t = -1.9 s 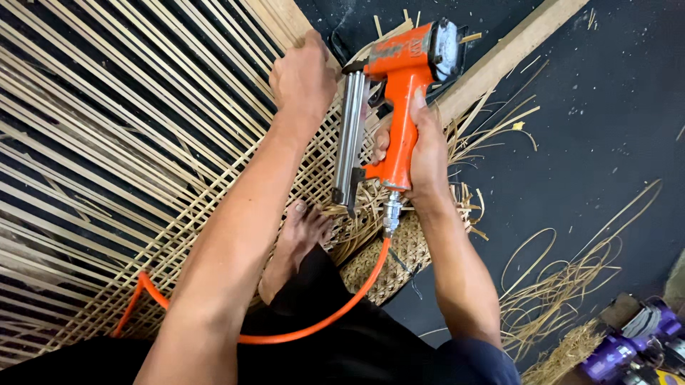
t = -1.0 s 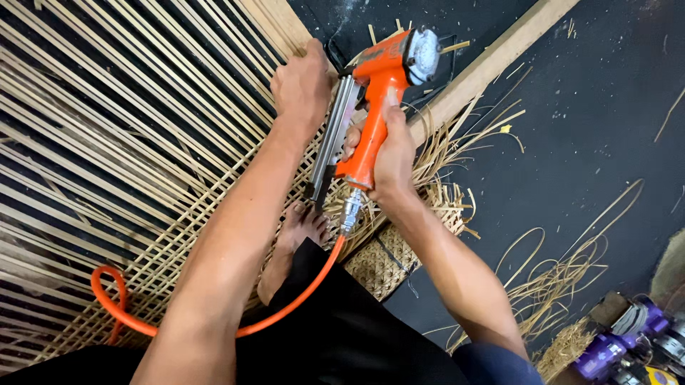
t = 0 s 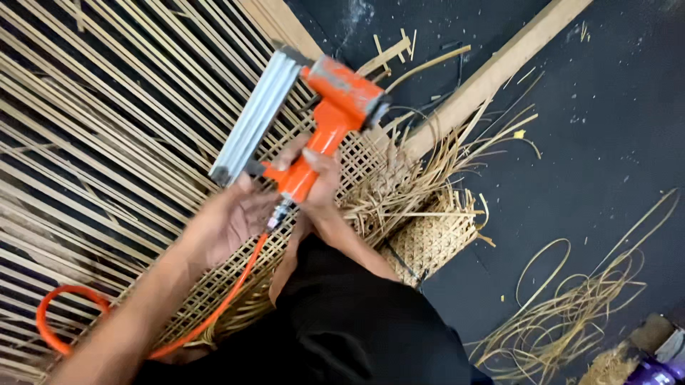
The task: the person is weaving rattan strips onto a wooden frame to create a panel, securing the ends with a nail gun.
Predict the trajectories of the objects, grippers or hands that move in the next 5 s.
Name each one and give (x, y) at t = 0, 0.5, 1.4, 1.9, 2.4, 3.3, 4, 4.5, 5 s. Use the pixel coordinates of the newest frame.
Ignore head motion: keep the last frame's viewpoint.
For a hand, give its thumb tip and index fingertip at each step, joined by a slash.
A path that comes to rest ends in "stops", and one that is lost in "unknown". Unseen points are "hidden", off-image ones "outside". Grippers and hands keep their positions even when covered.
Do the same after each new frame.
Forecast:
orange pneumatic nail gun: (324, 126) (207, 108) outside outside hidden hidden hidden hidden hidden
short flat rattan piece: hidden hidden (115, 126) outside outside outside stops
left hand: (249, 176)/(269, 180) (201, 203)/(208, 202) unknown
right hand: (307, 153)/(297, 153) (341, 87)/(328, 70) (203, 113)/(209, 91) outside outside outside outside outside outside

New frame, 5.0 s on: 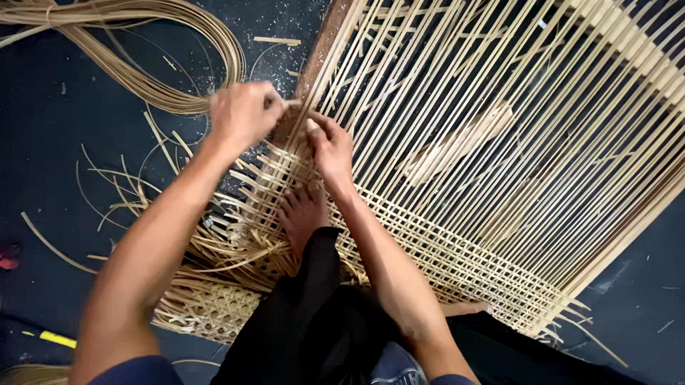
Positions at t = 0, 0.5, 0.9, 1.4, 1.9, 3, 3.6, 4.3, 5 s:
long thin rattan strip: (214, 98) (219, 95) (211, 89) (212, 90) (222, 88) (298, 101) (306, 103) stops
left hand: (280, 111)/(278, 114) (287, 102)/(283, 101) (286, 100)/(285, 102) (296, 103)/(285, 100) (296, 110)/(295, 106) (275, 104)/(274, 104) (273, 103)/(273, 103) (279, 106)/(278, 105) (279, 104)/(278, 103)
right hand: (308, 128)/(308, 120) (291, 137)/(309, 113) (299, 138)/(307, 110) (302, 139)/(302, 114) (315, 143)/(324, 116) (337, 107)/(341, 108) (351, 114)/(353, 115) (359, 113)/(359, 106) (359, 131)/(368, 132)

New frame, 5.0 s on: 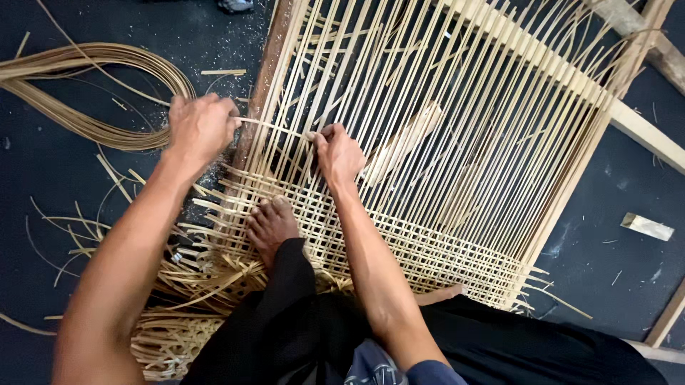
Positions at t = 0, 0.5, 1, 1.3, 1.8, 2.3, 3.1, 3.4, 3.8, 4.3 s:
long thin rattan strip: (262, 123) (269, 127) (281, 136) (275, 135) (280, 139) (299, 148) (303, 146) (316, 161) (407, 213) (406, 208)
left hand: (235, 127)/(234, 126) (239, 122)/(238, 123) (245, 131)/(244, 130) (228, 126)/(228, 126) (224, 129)/(228, 128) (242, 135)/(241, 136) (233, 133)/(232, 132) (260, 147)/(259, 145) (240, 151)/(241, 156) (232, 151)/(225, 141)
right hand: (313, 140)/(321, 140) (311, 159)/(316, 148) (331, 159)/(331, 159) (328, 152)/(331, 147) (339, 160)/(344, 152) (356, 165)/(359, 163) (374, 158)/(375, 153) (380, 196)/(374, 195) (558, 285)/(557, 291) (546, 226)/(542, 231)

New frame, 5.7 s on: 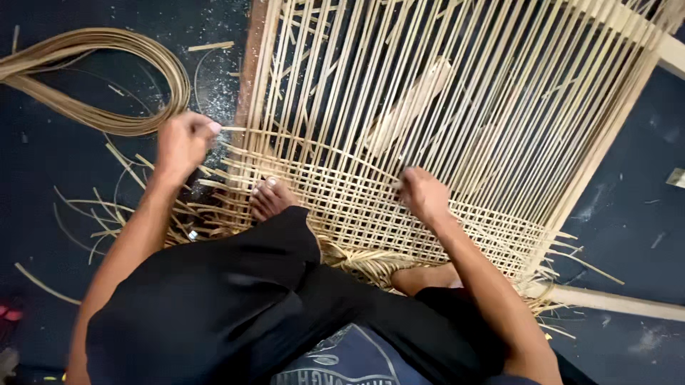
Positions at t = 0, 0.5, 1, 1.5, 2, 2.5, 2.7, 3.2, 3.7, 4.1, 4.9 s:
long thin rattan strip: (380, 171) (402, 177) (411, 171) (414, 175) (422, 175) stops
short flat rattan piece: hidden hidden hidden (196, 155) (208, 148) (218, 144) (216, 151) (231, 157) (225, 153) (227, 150) (222, 144)
left hand: (218, 130)/(217, 131) (235, 137)/(235, 138) (234, 143)/(234, 142) (194, 165)/(191, 161) (218, 155)/(222, 147) (226, 146)/(226, 147) (225, 146)/(224, 146) (244, 171)/(240, 153) (232, 167)/(234, 147) (235, 168)/(238, 149) (226, 155)/(221, 140)
right hand: (403, 192)/(404, 188) (299, 166)/(289, 149) (282, 164)/(271, 152) (259, 176)/(256, 159) (266, 170)/(257, 157) (259, 150)/(266, 151) (264, 154)/(267, 150) (259, 188)/(251, 161) (254, 183)/(249, 154) (259, 184)/(247, 150) (269, 168)/(257, 157)

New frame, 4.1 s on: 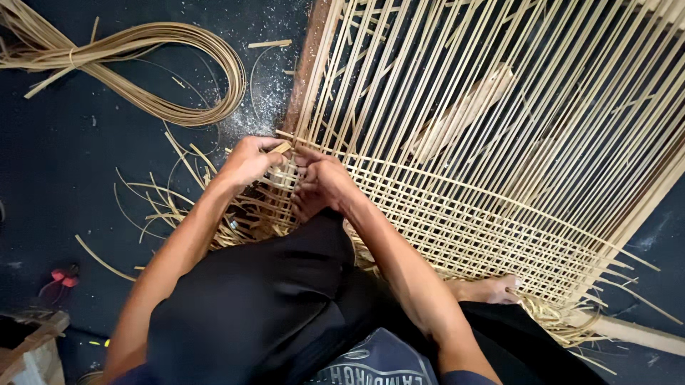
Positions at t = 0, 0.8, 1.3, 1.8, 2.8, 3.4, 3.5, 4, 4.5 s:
short flat rattan piece: (280, 149) (275, 141) (277, 140) (279, 136) (280, 137) (290, 137) (286, 136) (262, 134) (262, 133)
left hand: (285, 167)/(289, 147) (276, 152)/(272, 137) (279, 149)/(276, 119) (281, 140)/(275, 128) (272, 139)/(276, 119) (288, 140)/(279, 137) (288, 132)/(277, 122) (272, 138)/(255, 125) (267, 138)/(252, 120)
right hand: (307, 183)/(297, 149) (315, 167)/(304, 155) (314, 170)/(306, 158) (312, 158)/(301, 142) (307, 165)/(296, 144) (307, 162)/(296, 142) (307, 163)/(296, 142) (310, 164)/(299, 144) (304, 165)/(297, 143)

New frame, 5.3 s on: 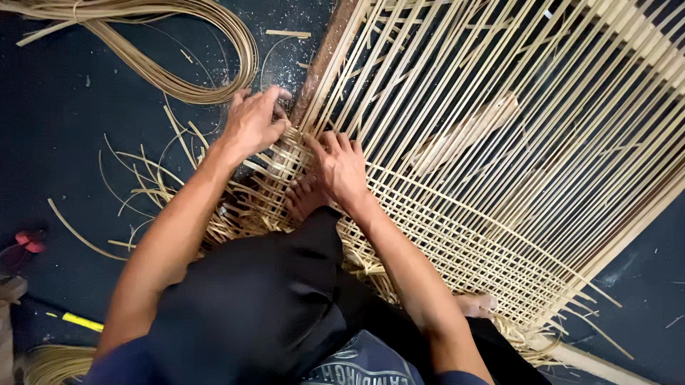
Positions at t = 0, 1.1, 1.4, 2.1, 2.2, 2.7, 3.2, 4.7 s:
orange pneumatic nail gun: hidden hidden hidden (288, 118) (285, 117) (284, 114) (289, 113) (260, 92)
short flat rattan piece: (289, 130) (271, 131) (271, 131) (266, 122) stops
left hand: (283, 129)/(287, 101) (291, 169)/(284, 152) (288, 177)/(280, 155) (266, 129)/(248, 117) (265, 128)/(246, 113) (292, 150)/(278, 132) (285, 152)/(279, 137) (256, 146)/(254, 139)

